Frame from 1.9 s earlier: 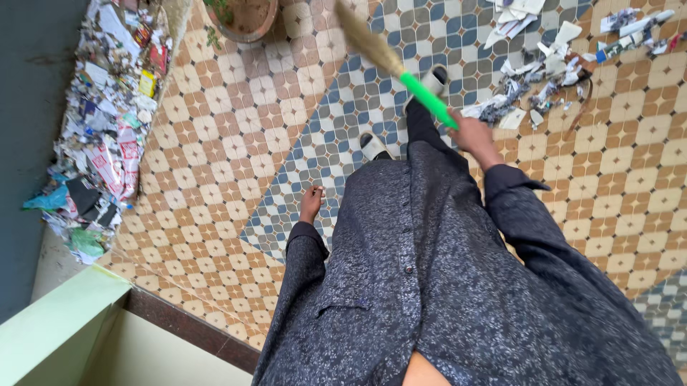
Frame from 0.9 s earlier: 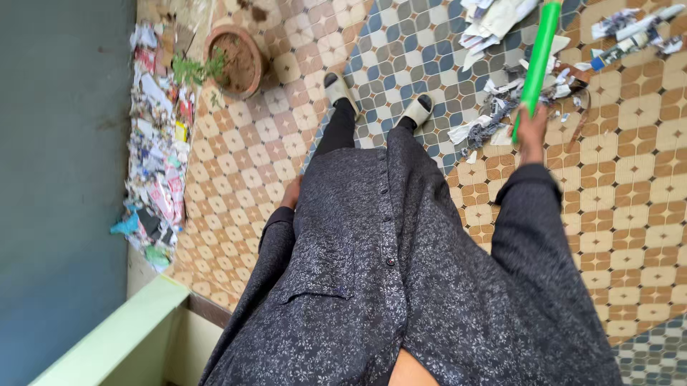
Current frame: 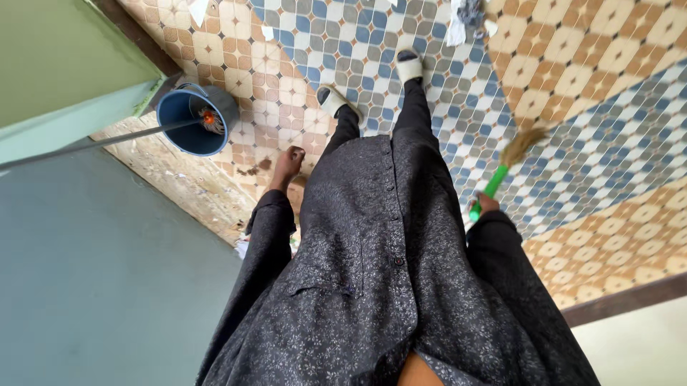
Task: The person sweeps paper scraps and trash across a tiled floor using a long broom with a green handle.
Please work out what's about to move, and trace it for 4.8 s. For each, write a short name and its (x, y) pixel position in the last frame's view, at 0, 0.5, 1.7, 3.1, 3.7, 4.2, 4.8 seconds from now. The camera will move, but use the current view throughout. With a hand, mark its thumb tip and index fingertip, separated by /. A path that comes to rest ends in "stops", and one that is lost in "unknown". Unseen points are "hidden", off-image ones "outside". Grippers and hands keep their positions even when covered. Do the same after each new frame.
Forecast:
grass broom with green handle: (503, 168) (405, 83) (546, 160) outside (540, 69) (544, 4) outside
left hand: (306, 148)/(304, 147) (288, 157)/(286, 156) (333, 114)/(330, 110) (253, 47)/(254, 52) (272, 0)/(270, 6) outside (346, 48)/(337, 45)
right hand: (474, 187)/(473, 191) (408, 139)/(423, 132) (510, 211)/(519, 214) outside (487, 143)/(497, 149) (515, 64)/(515, 72) outside

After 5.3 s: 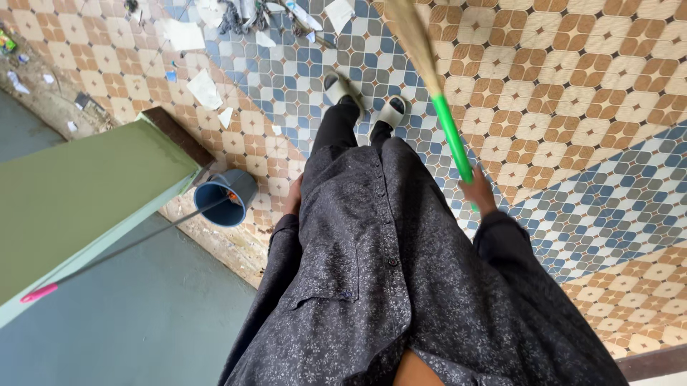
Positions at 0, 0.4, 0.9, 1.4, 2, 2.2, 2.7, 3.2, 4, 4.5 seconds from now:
grass broom with green handle: (438, 98) (531, 156) (429, 25) outside (542, 44) (589, 69) outside outside outside outside
left hand: (314, 176)/(311, 164) (308, 139)/(304, 135) (280, 88)/(279, 89) (265, 87)/(264, 91) (272, 56)/(270, 60) (306, 55)/(303, 60) (359, 44)/(351, 50) (334, 46)/(331, 55) (294, 25)/(294, 35) outside
right hand: (454, 179)/(468, 164) (491, 197)/(492, 203) (418, 89)/(423, 93) (378, 9)/outside (501, 118)/(504, 134) (542, 126)/(541, 142) (532, 38)/(531, 48) outside outside (557, 2)/(581, 6)

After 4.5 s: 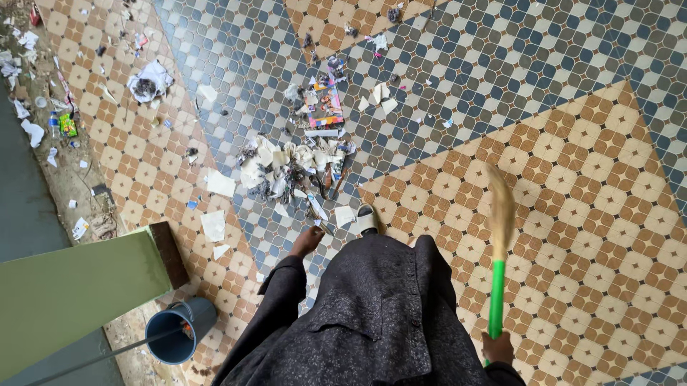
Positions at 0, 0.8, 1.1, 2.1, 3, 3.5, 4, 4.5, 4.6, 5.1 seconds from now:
grass broom with green handle: (499, 262) (516, 233) (440, 186) (595, 286) (443, 135) (442, 116) (609, 185) (579, 136) (562, 120) (506, 78)
left hand: (328, 229)/(324, 228) (377, 249)/(371, 248) (372, 262)/(365, 261) (406, 234)/(399, 233) (394, 180)/(389, 182) (355, 207)/(350, 212) (397, 152)/(390, 155) (416, 163)/(407, 168) (429, 157)/(419, 162) (453, 165)/(445, 172)
right hand: (480, 327)/(494, 333) (497, 265)/(497, 272) (447, 225)/(453, 231) (568, 321)/(569, 330) (463, 176)/(467, 177) (496, 170)/(499, 147) (582, 239)/(588, 253) (570, 166)/(568, 172) (553, 154)/(552, 160) (504, 111)/(507, 114)

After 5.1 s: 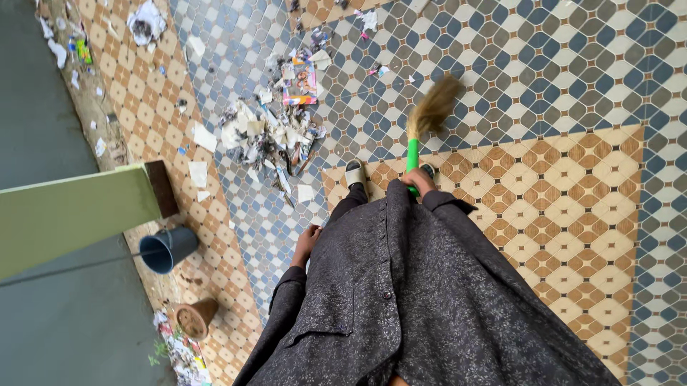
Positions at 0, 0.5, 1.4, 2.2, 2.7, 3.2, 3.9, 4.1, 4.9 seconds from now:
grass broom with green handle: (413, 140) (388, 116) (562, 169) (383, 2) (566, 65) (644, 67) outside outside outside
left hand: (323, 223)/(323, 223) (328, 216)/(327, 216) (348, 122)/(346, 123) (323, 109)/(321, 115) (336, 67)/(334, 71) (385, 49)/(378, 56) (395, 33)/(388, 42) (379, 14)/(372, 24) outside
right hand: (398, 176)/(405, 177) (428, 168)/(435, 156) (525, 197)/(525, 203) (428, 66)/(434, 56) (514, 135)/(525, 147) (594, 105)/(588, 112) outside outside outside

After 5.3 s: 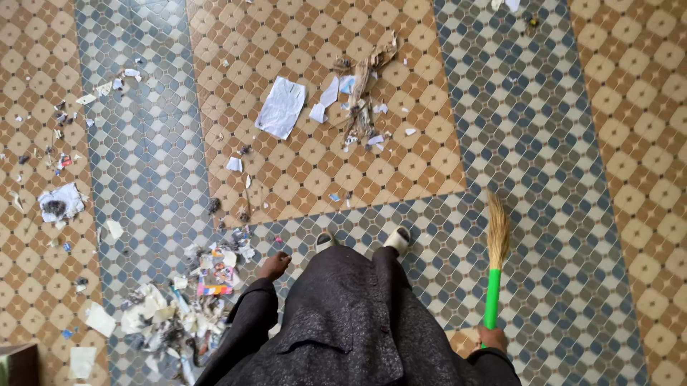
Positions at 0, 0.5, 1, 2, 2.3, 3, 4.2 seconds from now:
grass broom with green handle: (495, 270) (474, 235) (416, 187) (454, 187) (533, 224) (486, 156) (475, 142)
left hand: (294, 252)/(290, 251) (335, 261)/(329, 262) (326, 253)/(319, 255) (312, 195)/(309, 198) (327, 175)/(324, 177) (361, 192)/(357, 195) (362, 185)/(359, 186)
right hand: (474, 323)/(479, 334) (456, 273)/(456, 279) (418, 233)/(422, 237) (463, 258)/(478, 251) (501, 271)/(507, 283) (481, 199)/(492, 199) (522, 197)/(529, 182)

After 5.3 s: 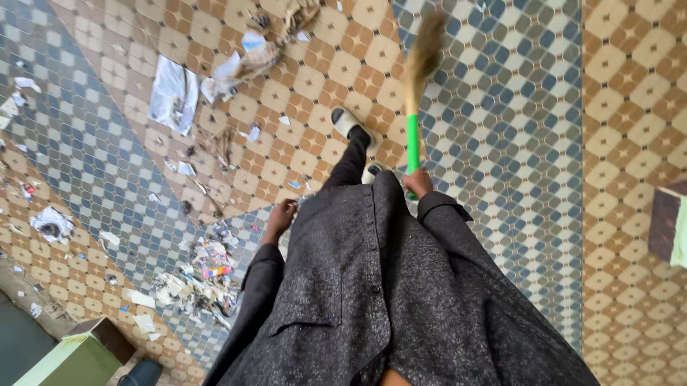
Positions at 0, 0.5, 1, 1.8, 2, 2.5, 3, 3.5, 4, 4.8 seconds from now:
grass broom with green handle: (412, 116) (278, 76) (407, 74) (559, 94) (524, 51) outside outside (616, 1) outside outside
tattered brown rag: (266, 54) (211, 49) (213, 105) stops
left hand: (299, 200)/(297, 197) (279, 203)/(277, 202) (294, 159)/(294, 160) (366, 99)/(357, 99) (366, 101)/(355, 102) (314, 108)/(306, 114) (298, 53)/(294, 64) outside outside (335, 81)/(328, 89)
right hand: (399, 172)/(418, 169) (320, 119)/(324, 106) (453, 158)/(463, 135) (530, 130)/(526, 134) (499, 102)/(499, 110) (421, 22)/(422, 14) (485, 1)/outside (562, 79)/(562, 89) (554, 12)/(553, 20) outside

